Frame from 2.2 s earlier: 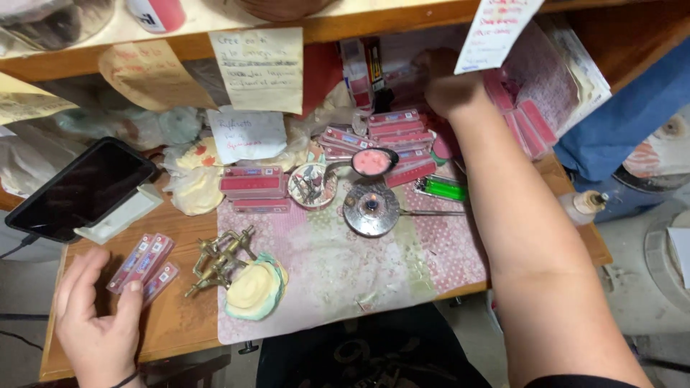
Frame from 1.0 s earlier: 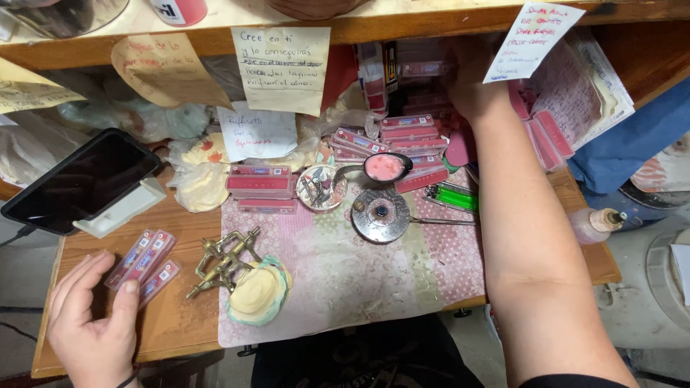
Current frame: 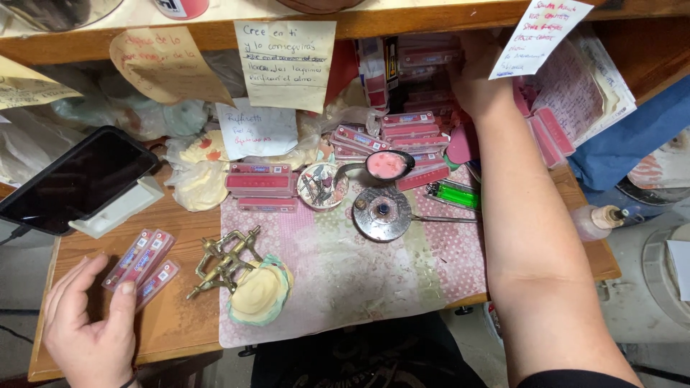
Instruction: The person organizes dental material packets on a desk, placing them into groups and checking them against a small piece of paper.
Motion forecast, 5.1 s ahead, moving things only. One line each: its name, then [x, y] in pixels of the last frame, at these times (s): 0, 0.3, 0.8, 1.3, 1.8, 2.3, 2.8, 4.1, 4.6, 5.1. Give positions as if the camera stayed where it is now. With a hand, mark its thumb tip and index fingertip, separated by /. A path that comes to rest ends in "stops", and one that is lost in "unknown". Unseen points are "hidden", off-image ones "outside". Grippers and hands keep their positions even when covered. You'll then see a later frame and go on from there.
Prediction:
pink denture teeth packet: [427, 57] [425, 57] [425, 50] [427, 59] [397, 243] [330, 287] stops
right hand: [452, 59]/[450, 31] [454, 57]/[453, 36] [457, 52]/[456, 43] [457, 66]/[461, 50] [426, 251]/[447, 205] [454, 167]/[457, 171] [428, 71]/[418, 72] [437, 130]/[429, 112] [445, 78]/[439, 52] [444, 74]/[451, 52]

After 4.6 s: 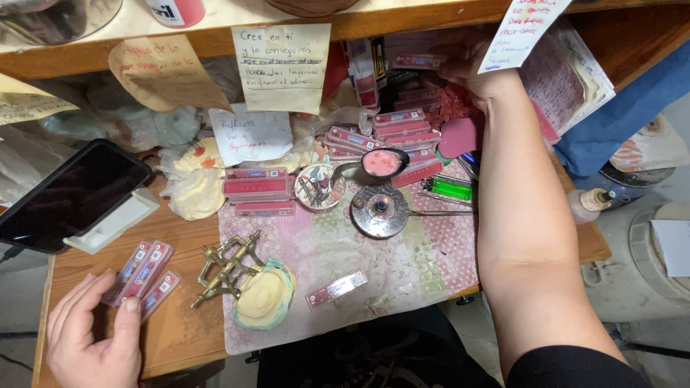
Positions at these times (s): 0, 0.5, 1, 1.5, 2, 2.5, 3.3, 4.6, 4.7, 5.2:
pink denture teeth packet: [418, 61] [416, 63] [408, 73] hidden hidden hidden hidden hidden hidden hidden
pink denture teeth packet: hidden hidden hidden hidden hidden [403, 79] [405, 81] [414, 72] [416, 77] [413, 80]
right hand: [435, 78]/[427, 53] [433, 74]/[439, 52] [428, 63]/[423, 74] [437, 81]/[420, 76] [429, 106]/[414, 97] [424, 74]/[413, 66] [433, 96]/[418, 95] [436, 87]/[454, 88] [438, 77]/[429, 76] [438, 81]/[421, 69]

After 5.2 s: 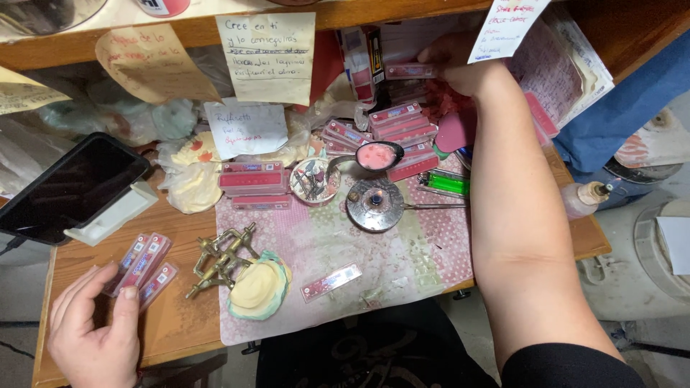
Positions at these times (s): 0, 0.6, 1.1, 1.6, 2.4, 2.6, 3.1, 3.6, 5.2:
pink denture teeth packet: hidden [404, 60] [405, 56] [408, 48] [432, 186] [436, 199] [466, 154] [454, 61] hidden
pink denture teeth packet: [128, 262] [128, 262] [128, 262] [128, 262] [128, 262] [128, 262] [128, 262] [128, 262] [98, 273]
right hand: [435, 72]/[418, 61] [431, 52]/[415, 50] [441, 57]/[425, 41] [433, 52]/[429, 27] [457, 202]/[513, 160] [465, 211]/[525, 167] [475, 177]/[540, 147] [476, 82]/[484, 61] [452, 194]/[459, 240]

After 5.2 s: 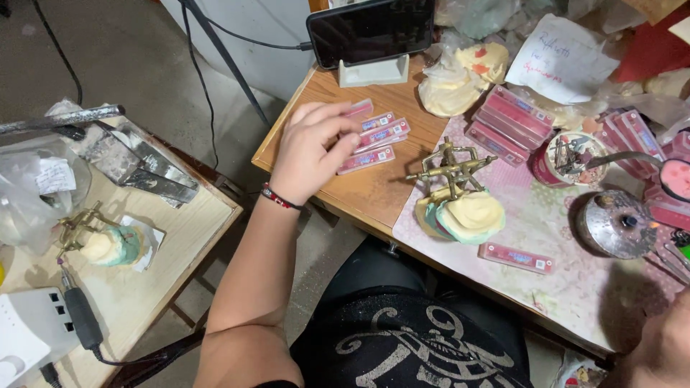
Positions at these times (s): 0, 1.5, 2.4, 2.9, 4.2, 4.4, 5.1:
pair of pink denture teeth packets: hidden hidden outside [688, 228] [516, 211] [519, 212] [433, 116]
pink denture teeth packet: [350, 113] [354, 116] [353, 114] hidden [368, 130] [368, 130] hidden
left hand: [352, 135]/[357, 126] [329, 131]/[339, 127] [336, 128]/[341, 118] [440, 152]/[438, 143] [480, 214]/[499, 175] [484, 214]/[503, 175] [416, 133]/[409, 94]
right hand: outside/[667, 325] outside outside [659, 250]/outside [513, 247]/[573, 186] [515, 243]/[572, 187] outside

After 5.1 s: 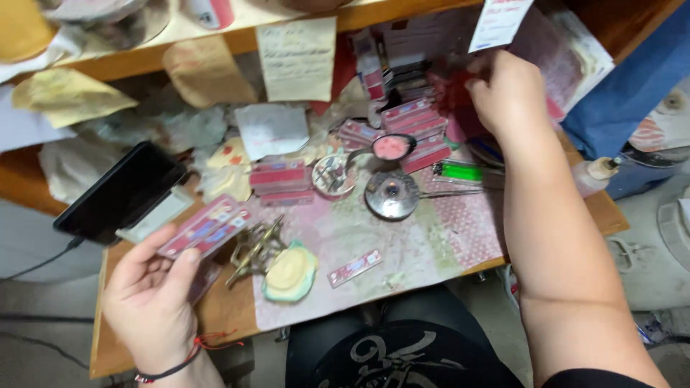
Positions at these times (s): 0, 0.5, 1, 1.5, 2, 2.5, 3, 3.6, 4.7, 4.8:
pink denture teeth packet: hidden hidden hidden [424, 58] [426, 60] [414, 73] stops
left hand: [200, 250]/[171, 227] [191, 235]/[161, 223] [195, 236]/[165, 224] stops
right hand: [475, 75]/[471, 63] [437, 92]/[420, 83] [428, 86]/[423, 76] [441, 66]/[446, 44] [441, 69]/[443, 52] [430, 67]/[427, 56] [448, 74]/[432, 56] [429, 113]/[406, 114] [461, 78]/[468, 59] [465, 78]/[482, 49]

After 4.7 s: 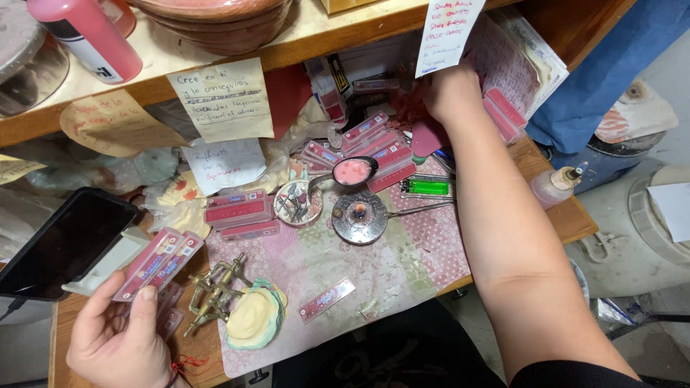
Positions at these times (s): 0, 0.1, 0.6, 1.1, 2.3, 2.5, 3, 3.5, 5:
right hand: [423, 88]/[429, 67] [427, 87]/[441, 56] [391, 126]/[373, 112] [409, 122]/[390, 122] [356, 114]/[358, 122] [354, 115]/[372, 136] [368, 97]/[371, 102] [384, 79]/[375, 101] [388, 166]/[369, 120]

